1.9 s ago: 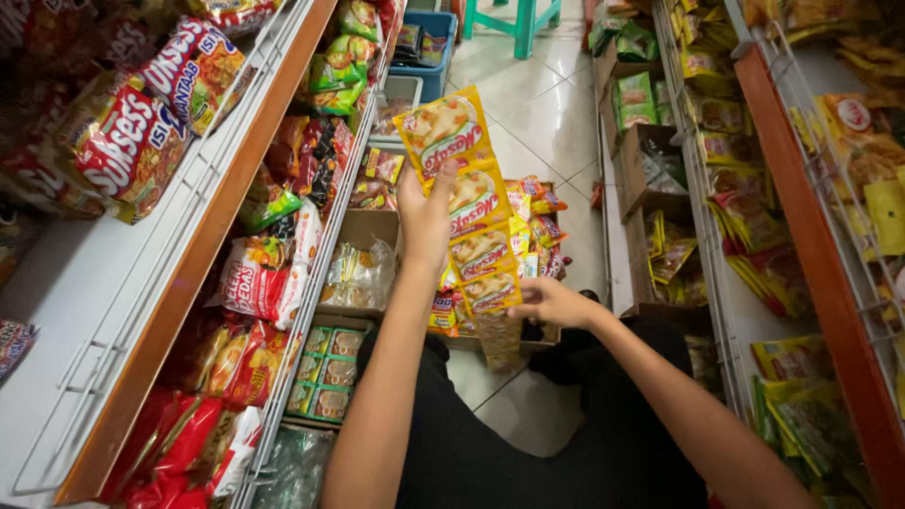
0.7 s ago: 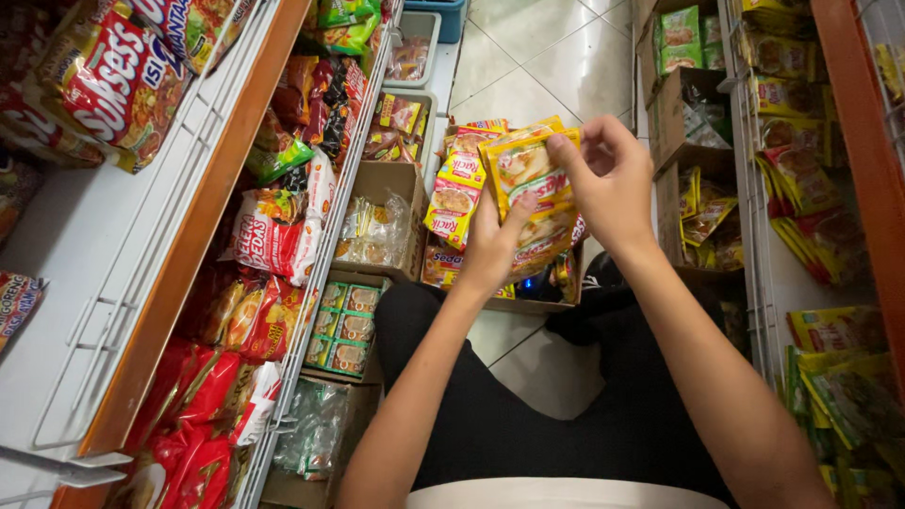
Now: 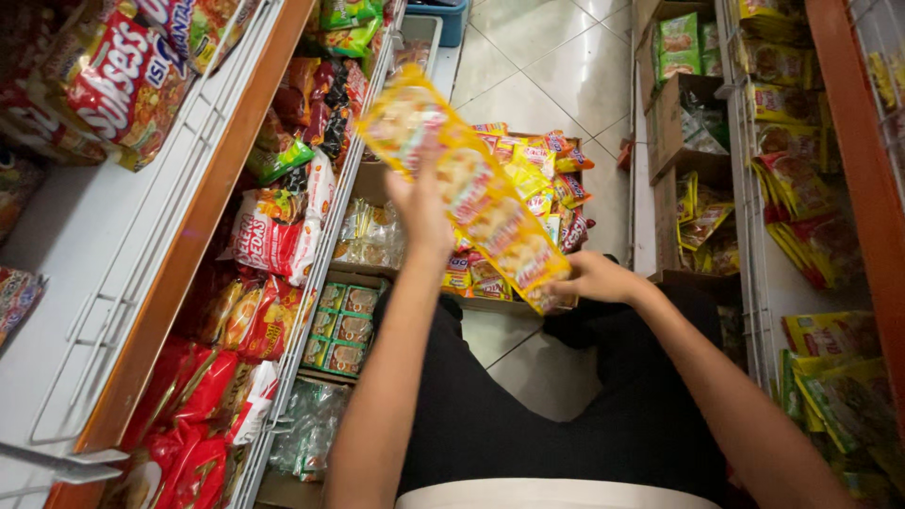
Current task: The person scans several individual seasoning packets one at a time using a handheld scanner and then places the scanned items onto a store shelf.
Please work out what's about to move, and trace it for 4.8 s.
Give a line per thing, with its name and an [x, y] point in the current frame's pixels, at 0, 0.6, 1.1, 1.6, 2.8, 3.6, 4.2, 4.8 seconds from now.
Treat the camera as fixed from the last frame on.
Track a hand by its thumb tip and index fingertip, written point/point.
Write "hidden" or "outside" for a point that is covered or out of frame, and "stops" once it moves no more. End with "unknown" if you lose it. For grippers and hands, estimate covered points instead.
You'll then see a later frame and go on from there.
yellow Masako seasoning sachet strip: [470, 191] [528, 203] [512, 203] [582, 211] hidden hidden hidden hidden
left hand: [429, 143]/[416, 128] [491, 191]/[500, 175] [517, 203]/[512, 183] [540, 190]/[518, 165] outside unknown
right hand: [549, 289]/[546, 276] [545, 178]/[540, 158] [548, 177]/[551, 157] [619, 234]/[616, 211] unknown

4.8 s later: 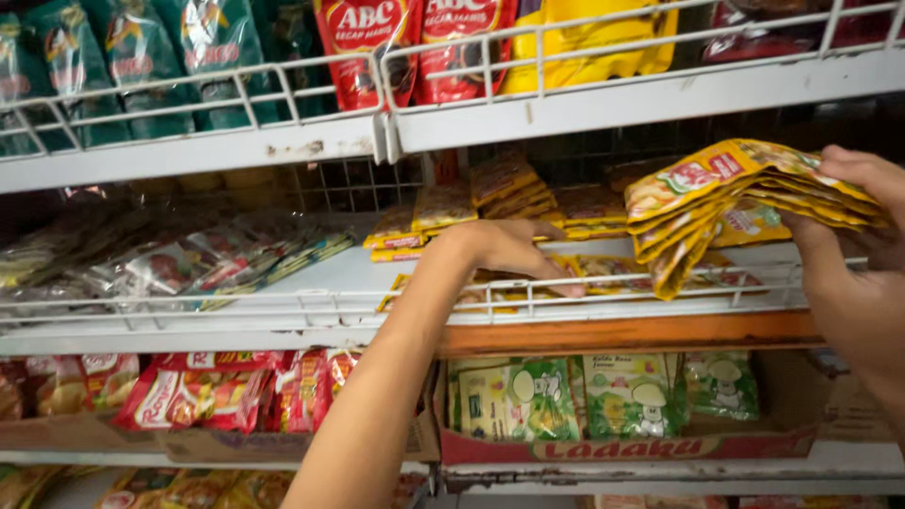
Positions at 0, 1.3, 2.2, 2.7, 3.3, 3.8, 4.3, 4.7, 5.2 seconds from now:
yellow Masako seasoning sachet strip: [742, 198] [694, 198] [582, 260] [579, 270] [586, 312] [586, 312] hidden hidden hidden
yellow Masako seasoning sachet strip: [552, 280] [480, 234] [125, 269] [157, 327] [334, 284] [152, 313] outside outside outside
left hand: [572, 290]/[557, 236] [411, 230]/[406, 188] outside [6, 232]/outside [296, 214]/[272, 182] [32, 304]/outside outside unknown
right hand: [788, 205]/[827, 169] [729, 202]/[746, 167] [625, 256]/[617, 250] [589, 237]/[615, 241] [379, 390]/[374, 238] [302, 324]/[299, 297] outside outside outside

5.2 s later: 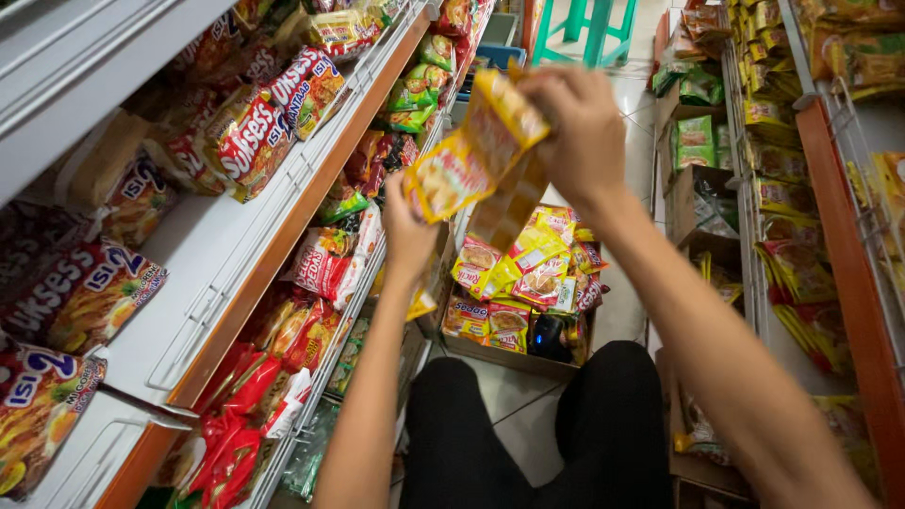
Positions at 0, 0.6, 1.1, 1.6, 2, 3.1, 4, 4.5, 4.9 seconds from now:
yellow Masako seasoning sachet strip: [481, 156] [542, 178] [535, 253] [535, 246] [529, 271] [518, 298] [542, 294] [559, 300] [541, 312]
left hand: [447, 202]/[415, 173] [501, 198]/[499, 177] [522, 212]/[510, 191] [534, 194]/[521, 150] [523, 271]/[510, 227] [506, 292]/[501, 269] [537, 325]/[536, 300] [540, 309]/[546, 302] [495, 279]/[534, 277]
right hand: [528, 113]/[529, 91] [554, 129]/[549, 113] [557, 268]/[539, 260] [564, 252]/[558, 241] [541, 254]/[540, 235] [521, 291]/[527, 273] [543, 277]/[547, 263] [565, 289]/[567, 275] [547, 340]/[542, 323]

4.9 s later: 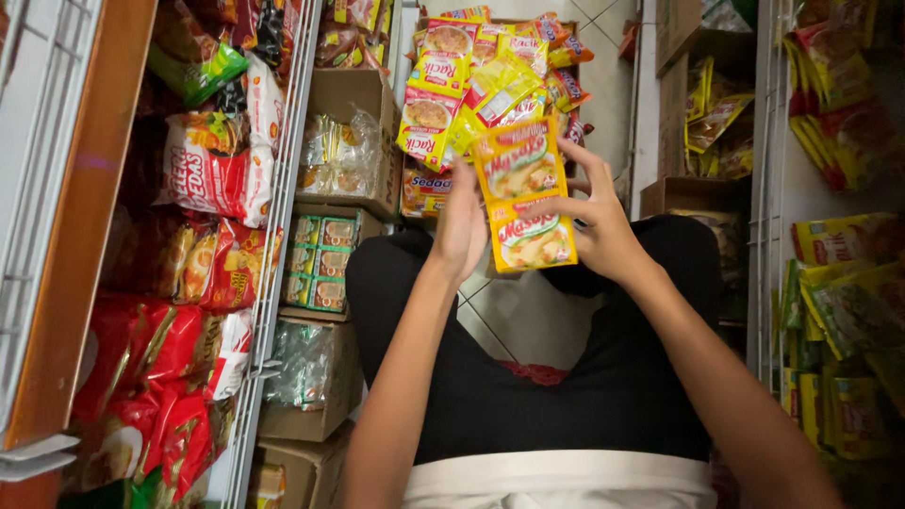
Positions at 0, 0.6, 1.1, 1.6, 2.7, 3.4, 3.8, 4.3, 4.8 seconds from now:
yellow Masako seasoning sachet strip: [525, 198] [537, 171] [554, 243] [550, 223] [544, 154] [553, 186] [543, 176] [483, 162] [546, 169]
left hand: [455, 160]/[510, 146] [457, 196]/[460, 182] [505, 225]/[492, 194] [509, 223]/[521, 175] [516, 160]/[520, 144] [483, 150]/[494, 130] [490, 152]/[507, 136] [469, 152]/[457, 136] [506, 172]/[468, 109]
right hand: [535, 233]/[528, 213] [553, 164]/[539, 150] [593, 230]/[576, 213] [564, 195]/[566, 171] [540, 146]/[589, 109] [556, 189]/[550, 165] [548, 175]/[564, 130] [488, 204]/[536, 120] [570, 157]/[587, 119]

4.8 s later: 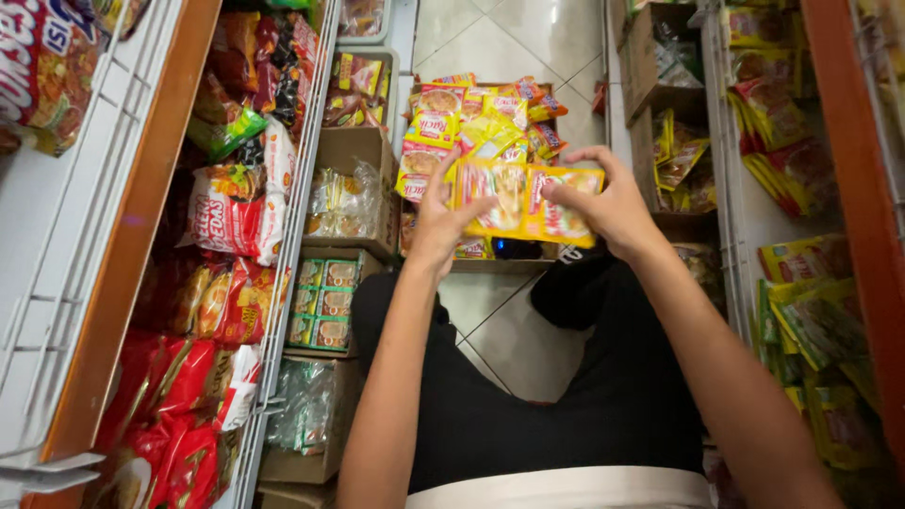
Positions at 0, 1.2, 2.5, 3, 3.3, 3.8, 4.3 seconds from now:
yellow Masako seasoning sachet strip: [527, 202] outside hidden hidden hidden hidden hidden

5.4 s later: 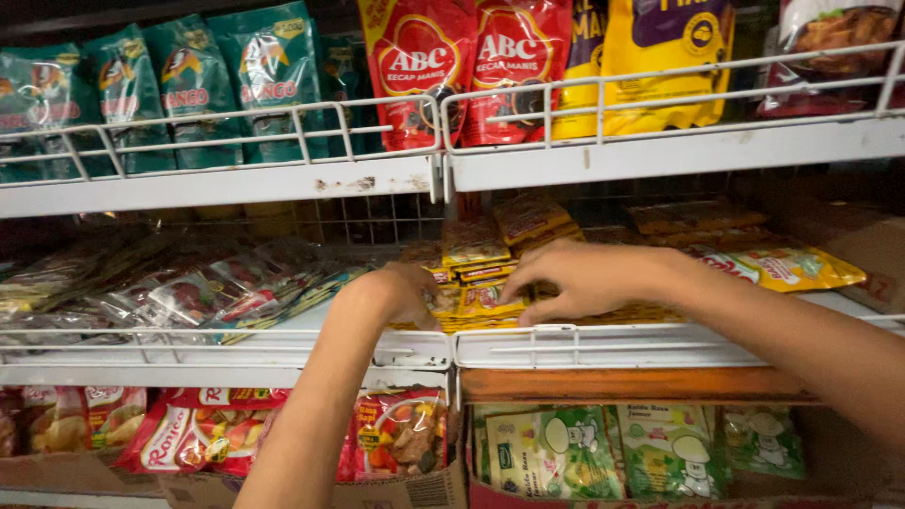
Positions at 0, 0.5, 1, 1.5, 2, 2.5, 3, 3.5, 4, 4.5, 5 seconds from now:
yellow Masako seasoning sachet strip: [622, 311] [622, 311] [630, 301] [642, 295] hidden hidden hidden hidden hidden hidden hidden
left hand: [436, 336]/[438, 296] [437, 329]/[436, 293] [592, 289]/[545, 292] [556, 334]/[547, 308] outside outside outside outside outside outside outside
right hand: [520, 326]/[502, 302] [517, 328]/[484, 303] [655, 321]/[610, 283] [599, 347]/[594, 315] outside outside outside outside outside outside outside

